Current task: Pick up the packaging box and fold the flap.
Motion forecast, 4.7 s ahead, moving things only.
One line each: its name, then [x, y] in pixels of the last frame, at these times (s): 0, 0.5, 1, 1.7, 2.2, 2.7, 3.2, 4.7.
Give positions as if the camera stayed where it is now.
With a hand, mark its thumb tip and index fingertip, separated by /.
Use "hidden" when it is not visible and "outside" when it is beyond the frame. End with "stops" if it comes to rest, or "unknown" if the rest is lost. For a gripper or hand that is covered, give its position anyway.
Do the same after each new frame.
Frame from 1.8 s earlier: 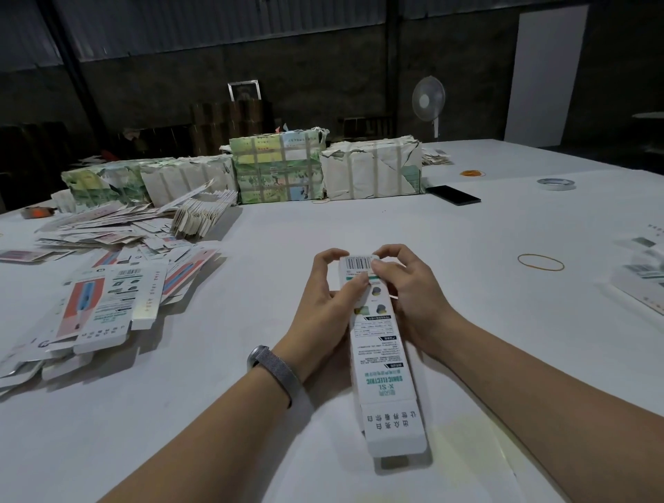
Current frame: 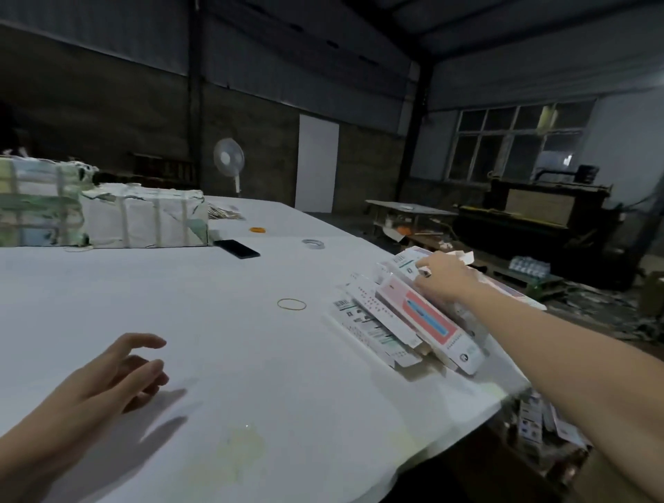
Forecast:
white and pink toothbrush box: [436, 274] [418, 286] hidden hidden hidden hidden hidden hidden
white and pink toothbrush box: outside outside outside outside [17, 371] [10, 357] [9, 341] [48, 393]
left hand: [151, 370]/[164, 350] [103, 359]/[114, 352] outside outside/[16, 276] outside/[78, 323] [32, 321]/[54, 308] [13, 307]/[71, 305] [82, 345]/[64, 304]
right hand: [418, 279]/[416, 276] [114, 337]/[109, 328] [80, 371]/[58, 368] [86, 329]/[91, 300] [59, 345]/[70, 295] [67, 327]/[63, 296] [14, 376]/[61, 298] [106, 324]/[101, 295]

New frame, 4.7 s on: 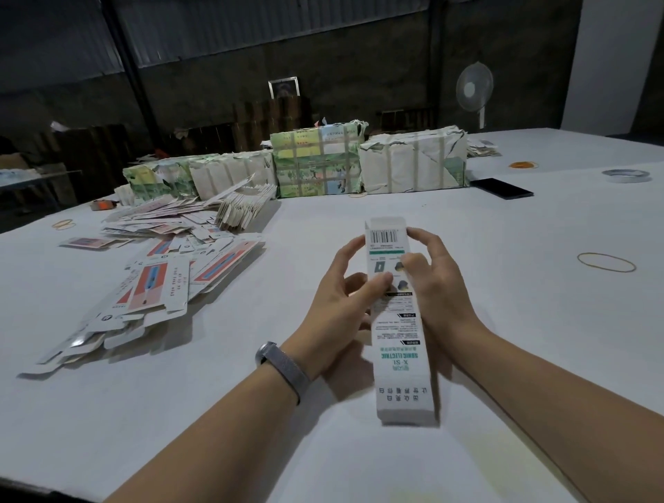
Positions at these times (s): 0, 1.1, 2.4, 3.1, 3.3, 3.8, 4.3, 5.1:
white and pink toothbrush box: [395, 316] [392, 348] [390, 367] [393, 372] [392, 370] [392, 369] [393, 358] [388, 323]
left hand: [385, 274]/[370, 236] [374, 266]/[375, 262] [389, 276]/[394, 271] [391, 279]/[394, 266] [393, 281]/[394, 262] [392, 275]/[378, 267] [375, 268]/[365, 263] [347, 251]/[331, 252]
right hand: [403, 258]/[397, 230] [393, 266]/[389, 265] [387, 273]/[389, 272] [384, 273]/[378, 277] [386, 269]/[381, 274] [392, 260]/[379, 265] [385, 261]/[391, 259] [369, 267]/[374, 248]

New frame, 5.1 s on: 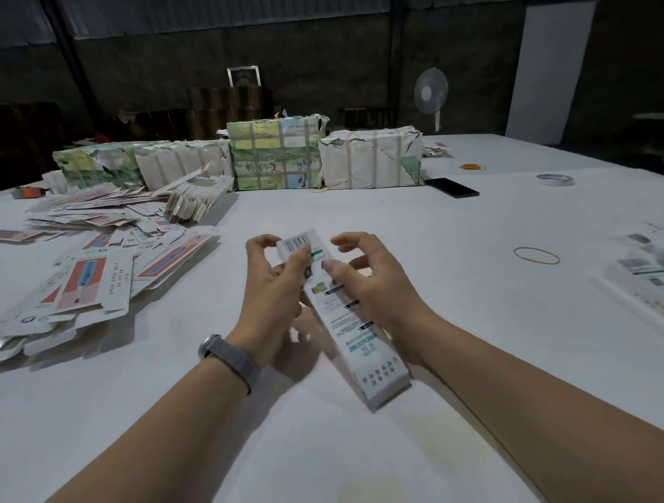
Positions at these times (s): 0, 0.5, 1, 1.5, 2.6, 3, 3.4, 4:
white and pink toothbrush box: [342, 314] [420, 266] outside outside hidden hidden hidden hidden
white and pink toothbrush box: [171, 257] hidden hidden hidden [186, 252] [263, 235] [340, 267] [319, 286]
left hand: [303, 244]/[287, 245] [320, 244]/[313, 234] [314, 279]/[315, 274] [328, 295]/[335, 290] [180, 277]/[176, 264] [225, 240]/[242, 222] [321, 279]/[329, 255] [290, 239]/[335, 244]
right hand: [325, 259]/[330, 241] [390, 259]/[395, 228] outside [510, 248]/[501, 243] [332, 287]/[318, 280] [331, 284]/[320, 270] [345, 258]/[337, 235] [319, 270]/[328, 234]

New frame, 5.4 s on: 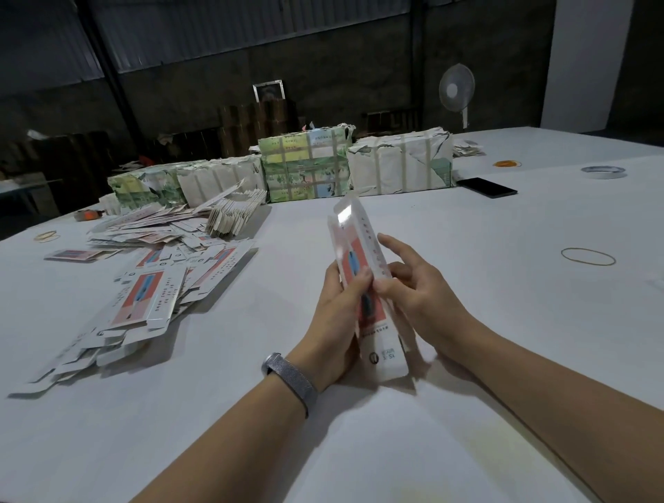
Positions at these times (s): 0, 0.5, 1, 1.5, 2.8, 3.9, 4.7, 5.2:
white and pink toothbrush box: [365, 288] [369, 282] [392, 304] [388, 313] [391, 347] [392, 359] [392, 367] [391, 369]
left hand: [370, 267]/[366, 255] [349, 260]/[364, 260] [387, 273]/[390, 262] [379, 268]/[398, 282] [371, 273]/[373, 264] [375, 275]/[379, 268] [390, 281]/[391, 277] [391, 286]/[394, 271]
right hand: [372, 276]/[374, 231] [383, 273]/[384, 231] [389, 251]/[392, 220] [395, 248]/[397, 215] [386, 258]/[386, 261] [393, 253]/[391, 273] [394, 266]/[392, 280] [397, 262]/[388, 272]

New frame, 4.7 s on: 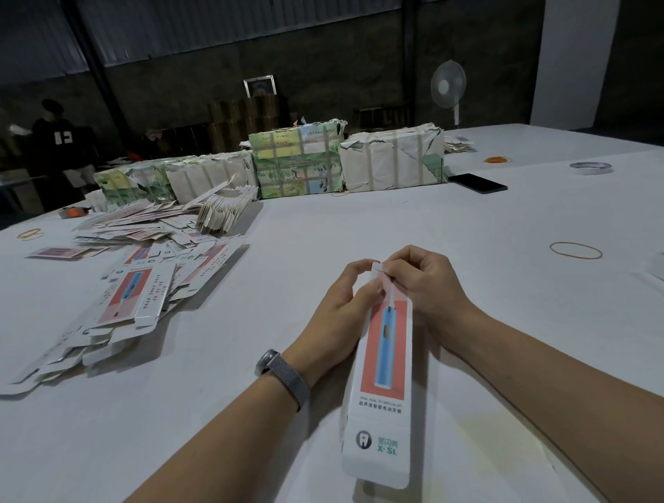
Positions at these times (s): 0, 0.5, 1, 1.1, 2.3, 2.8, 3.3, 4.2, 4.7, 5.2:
white and pink toothbrush box: [384, 361] [383, 362] [385, 366] [385, 365] [385, 340] [382, 314] outside outside hidden hidden
left hand: [382, 275]/[383, 271] [383, 281]/[386, 265] [387, 285]/[386, 264] [388, 285]/[385, 264] [362, 267]/[360, 248] [359, 259]/[330, 244] [352, 261]/[351, 249] [358, 282]/[373, 290] [271, 275]/[273, 249] [234, 279]/[229, 259]
right hand: [386, 261]/[384, 274] [389, 257]/[380, 267] [391, 257]/[384, 268] [393, 257]/[384, 268] [387, 250]/[388, 253] [357, 299]/[356, 265] [626, 249]/[617, 224] [438, 253]/[406, 260] [352, 290]/[338, 294] [348, 292]/[338, 289]

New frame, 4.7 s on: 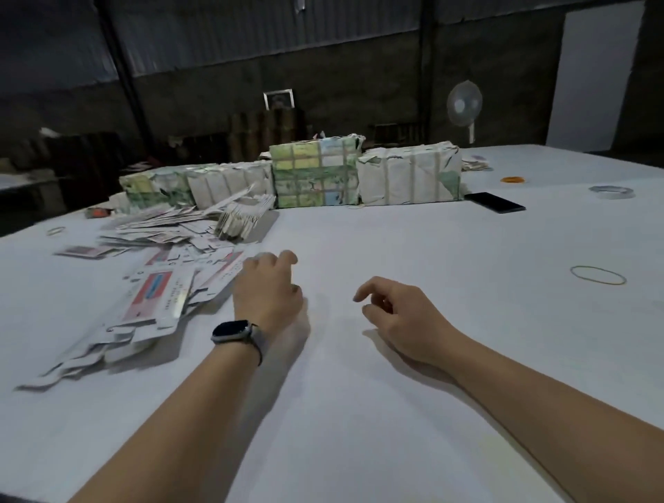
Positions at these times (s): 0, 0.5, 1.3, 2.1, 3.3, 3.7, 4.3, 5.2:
white and pink toothbrush box: [220, 273] [239, 268] [371, 289] [396, 313] [382, 329] [388, 335] [399, 350] [403, 356]
left hand: [289, 284]/[292, 259] [252, 286]/[248, 266] [331, 255]/[387, 258] [376, 261]/[404, 265] [369, 270]/[349, 245] [364, 270]/[359, 247] [377, 282]/[374, 259] [382, 280]/[378, 264]
right hand: [370, 304]/[356, 306] [365, 305]/[356, 302] [377, 277]/[371, 251] [390, 269]/[379, 246] [369, 286]/[358, 263] [374, 276]/[365, 250] [388, 272]/[378, 259] [391, 269]/[395, 265]

